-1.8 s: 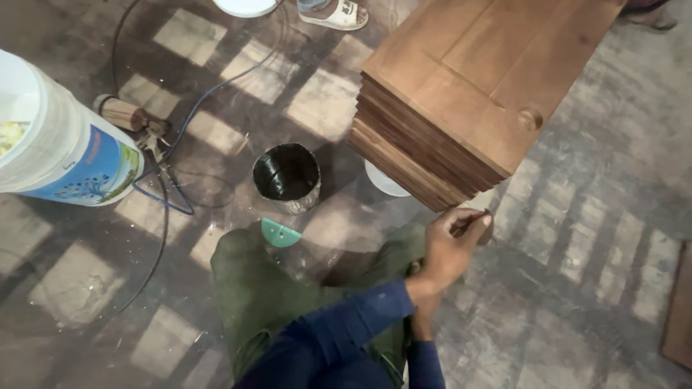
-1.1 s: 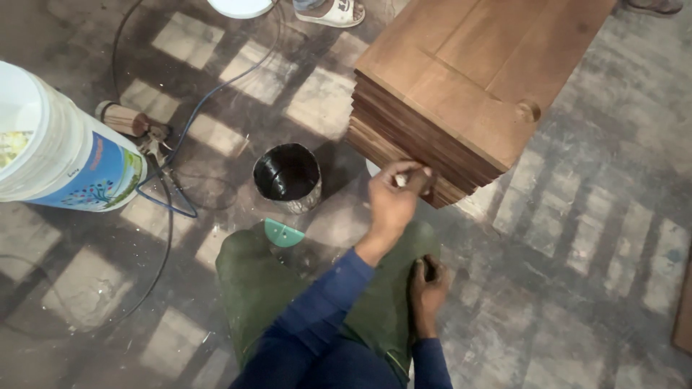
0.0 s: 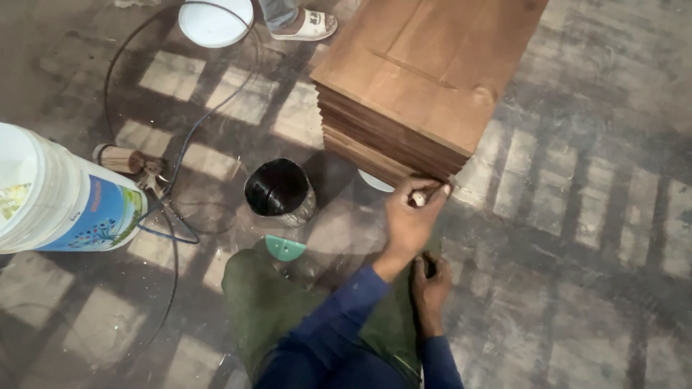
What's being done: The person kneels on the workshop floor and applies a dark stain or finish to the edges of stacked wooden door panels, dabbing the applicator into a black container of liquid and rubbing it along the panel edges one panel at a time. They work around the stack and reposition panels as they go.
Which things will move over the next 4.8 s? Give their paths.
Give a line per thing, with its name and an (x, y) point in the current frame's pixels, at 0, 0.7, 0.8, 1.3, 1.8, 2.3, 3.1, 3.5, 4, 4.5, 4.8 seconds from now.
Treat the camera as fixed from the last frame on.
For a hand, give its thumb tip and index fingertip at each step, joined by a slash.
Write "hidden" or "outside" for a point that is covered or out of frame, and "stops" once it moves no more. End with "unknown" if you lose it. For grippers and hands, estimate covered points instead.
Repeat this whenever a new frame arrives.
small stain-soaked rag pad: (432, 193) (437, 201) (438, 201) (397, 178) (298, 148) hidden hidden (271, 167) (252, 154) (264, 190) (319, 179)
left hand: (446, 188)/(438, 185) (446, 197)/(440, 188) (448, 200)/(443, 191) (405, 180)/(399, 172) (308, 140)/(303, 134) (287, 180)/(289, 178) (281, 187)/(281, 183) (264, 180)/(269, 172) (253, 176)/(252, 174) (260, 190)/(267, 185) (320, 171)/(326, 163)
right hand: (419, 259)/(427, 254) (421, 259)/(427, 254) (420, 259)/(426, 254) (422, 260)/(429, 253) (425, 261)/(431, 257) (444, 273)/(452, 275) (428, 254)/(432, 255) (427, 248)/(427, 246) (426, 247)/(426, 245) (423, 246)/(423, 247) (426, 245)/(429, 244)

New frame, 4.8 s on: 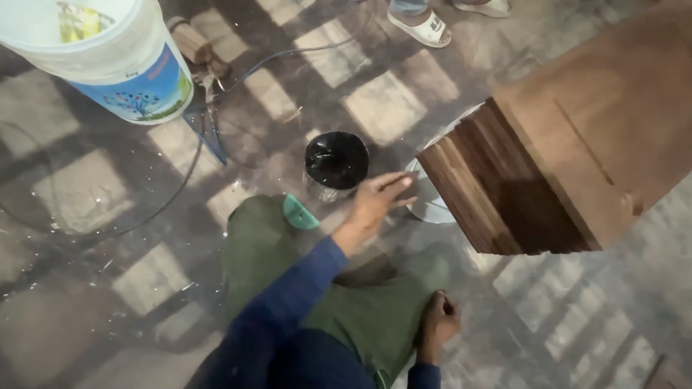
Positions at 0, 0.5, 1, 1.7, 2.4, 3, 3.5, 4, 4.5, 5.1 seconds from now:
small stain-soaked rag pad: (396, 188) (437, 163) (471, 212) (430, 149) (466, 206) (507, 269) (477, 218) (525, 292) (465, 232) (433, 169)
left hand: (405, 183)/(408, 176) (438, 155)/(436, 151) (473, 199)/(468, 200) (428, 136)/(428, 135) (465, 192)/(465, 192) (510, 256)/(504, 257) (479, 207)/(477, 208) (530, 286)/(520, 283) (466, 225)/(463, 218) (431, 156)/(431, 154)
right hand: (441, 294)/(442, 293) (439, 297)/(440, 296) (438, 297)/(438, 296) (440, 299)/(442, 297) (441, 301)/(442, 299) (440, 305)/(443, 301) (444, 305)/(445, 304) (436, 312)/(440, 308) (444, 303)/(445, 303) (442, 307)/(443, 305)

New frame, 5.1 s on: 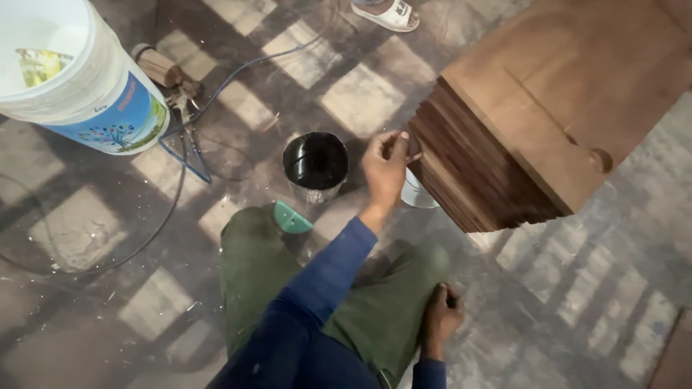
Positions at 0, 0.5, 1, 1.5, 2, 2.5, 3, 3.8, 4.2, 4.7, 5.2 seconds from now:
small stain-soaked rag pad: (408, 148) (454, 195) (502, 248) (429, 179) (428, 174) (503, 267) (475, 233) (438, 188) (399, 143) (451, 203) (477, 241)
left hand: (403, 135)/(403, 133) (452, 183)/(450, 183) (503, 241)/(495, 236) (422, 172)/(419, 163) (422, 162)/(423, 160) (506, 259)/(501, 254) (477, 226)/(471, 221) (435, 177)/(431, 175) (394, 128)/(392, 128) (448, 195)/(445, 190) (478, 232)/(474, 228)

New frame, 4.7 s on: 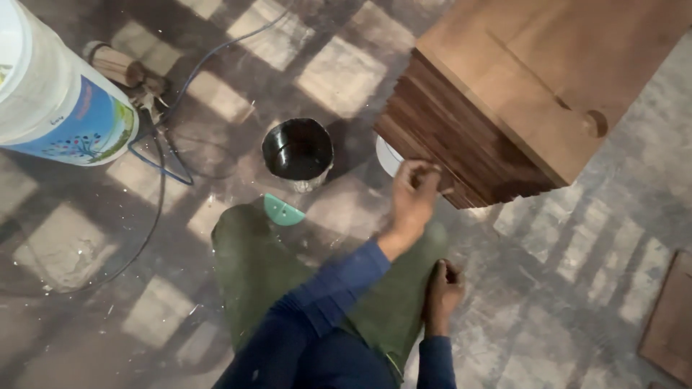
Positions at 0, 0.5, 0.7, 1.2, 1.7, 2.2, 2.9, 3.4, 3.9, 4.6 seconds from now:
small stain-soaked rag pad: (441, 180) (471, 217) (428, 171) (380, 127) (480, 224) (387, 127) (498, 244) (378, 162) (313, 206) (424, 152)
left hand: (437, 172)/(433, 168) (471, 207)/(467, 203) (424, 164)/(424, 159) (374, 114)/(374, 112) (481, 217)/(476, 209) (381, 114)/(381, 112) (503, 240)/(496, 232) (376, 152)/(374, 147) (320, 206)/(315, 186) (421, 160)/(424, 133)
right hand: (443, 263)/(442, 262) (444, 264)/(444, 262) (443, 264)/(444, 262) (443, 264)/(445, 263) (444, 265)/(446, 266) (444, 266)/(445, 265) (444, 278)/(447, 275) (445, 266)/(448, 265) (446, 261)/(447, 261) (506, 249)/(503, 252)

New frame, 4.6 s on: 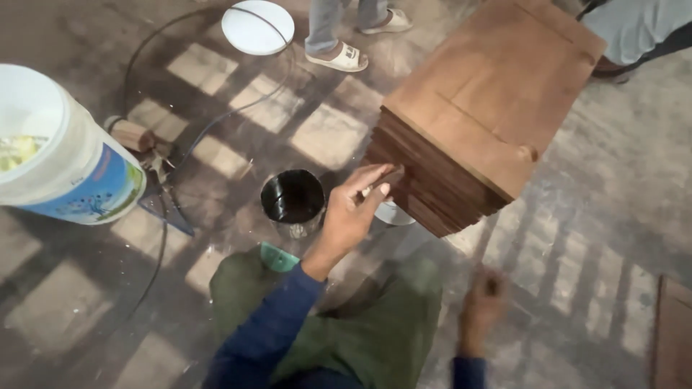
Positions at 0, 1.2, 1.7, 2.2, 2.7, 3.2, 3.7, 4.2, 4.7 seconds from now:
small stain-soaked rag pad: (389, 178) (491, 213) (508, 201) (506, 202) (391, 133) (476, 181) (373, 114) (367, 110) (468, 226)
left hand: (387, 184)/(387, 163) (475, 216)/(495, 203) (487, 218)/(508, 208) (485, 218)/(508, 209) (392, 140)/(394, 125) (468, 196)/(475, 184) (378, 119)/(371, 106) (371, 113)/(363, 99) (471, 229)/(474, 216)
right hand: (482, 271)/(481, 274) (497, 89)/(499, 84) (500, 87)/(500, 82) (500, 87)/(502, 82) (503, 89)/(503, 82) (502, 91)/(502, 83) stops

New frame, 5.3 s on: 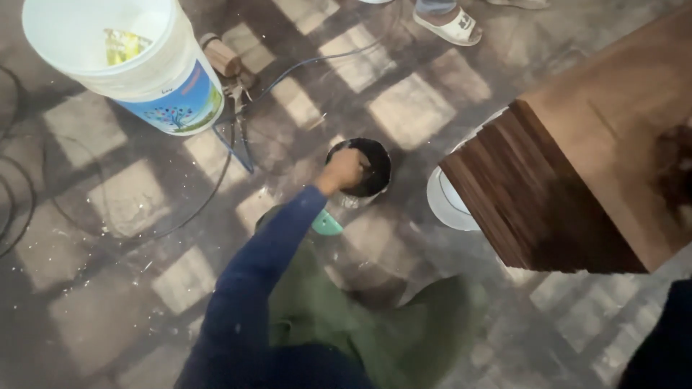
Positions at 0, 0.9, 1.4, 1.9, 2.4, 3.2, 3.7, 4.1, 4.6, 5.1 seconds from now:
small stain-soaked rag pad: (363, 166) (338, 156) (363, 152) hidden hidden (329, 264) outside outside outside outside
left hand: (362, 167)/(364, 164) (336, 165)/(332, 160) (356, 164)/(364, 157) (353, 152)/(357, 153) (372, 168)/(374, 164) (339, 259)/(341, 256) outside outside outside outside
right hand: (647, 117)/(636, 107) (680, 134)/(680, 122) outside outside (678, 143)/(690, 118) (691, 107)/(690, 96) (671, 136)/(664, 119) (672, 331)/(662, 320) outside outside

